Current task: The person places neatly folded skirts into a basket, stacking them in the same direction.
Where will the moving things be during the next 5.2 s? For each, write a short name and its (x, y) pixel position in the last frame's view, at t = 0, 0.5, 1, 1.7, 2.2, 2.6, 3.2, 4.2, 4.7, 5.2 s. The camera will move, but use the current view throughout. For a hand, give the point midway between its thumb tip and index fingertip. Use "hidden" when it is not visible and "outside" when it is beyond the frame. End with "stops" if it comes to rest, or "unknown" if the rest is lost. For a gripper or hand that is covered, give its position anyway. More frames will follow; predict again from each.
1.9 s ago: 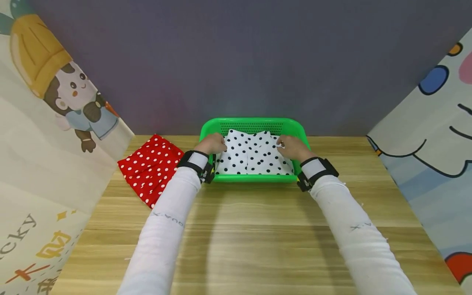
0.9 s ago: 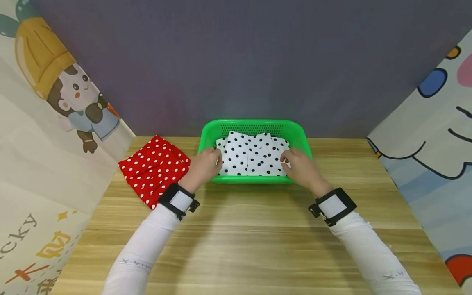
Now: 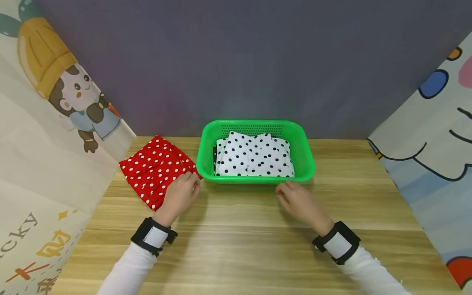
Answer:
folded red skirt with white polka dots: (157, 170) (157, 170) (159, 171) (160, 175) (161, 185) (166, 195) (178, 209) (200, 218) (212, 219) (223, 221)
left hand: (198, 186) (179, 182) (164, 176) (165, 183) (166, 194) (172, 204) (184, 217) (207, 227) (195, 214) (193, 218)
right hand: (281, 196) (278, 203) (276, 204) (273, 207) (266, 210) (263, 211) (251, 215) (236, 225) (245, 224) (258, 224)

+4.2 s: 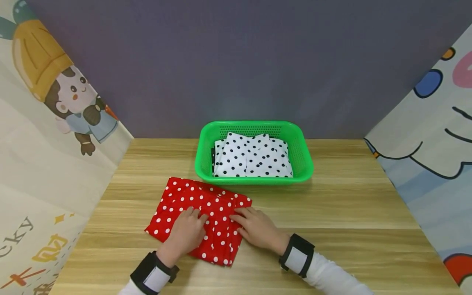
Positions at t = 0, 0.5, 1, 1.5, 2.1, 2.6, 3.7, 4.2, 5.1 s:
folded red skirt with white polka dots: (199, 220) (211, 220) (222, 222) (238, 224) (250, 224) (257, 223) stops
left hand: (206, 228) (194, 216) (192, 220) (209, 227) (221, 227) (229, 225) (221, 211) (222, 211) (224, 213)
right hand: (235, 226) (244, 225) (257, 225) (272, 222) (283, 219) (289, 216) (294, 204) (296, 208) (294, 211)

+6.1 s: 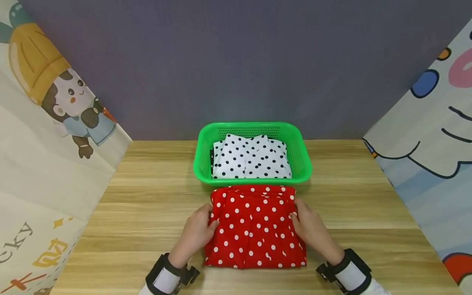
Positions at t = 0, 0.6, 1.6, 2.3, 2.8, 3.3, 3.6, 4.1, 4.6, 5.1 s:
folded red skirt with white polka dots: (255, 226) (255, 218) (254, 191) (255, 169) (255, 151) (254, 144) (252, 143) (252, 147) (251, 152) (251, 156)
left hand: (218, 220) (218, 212) (218, 182) (220, 157) (221, 141) (220, 136) (220, 137) (220, 140) (222, 144) (224, 145)
right hand: (294, 212) (296, 205) (293, 175) (294, 153) (292, 134) (289, 127) (286, 126) (285, 130) (283, 134) (279, 139)

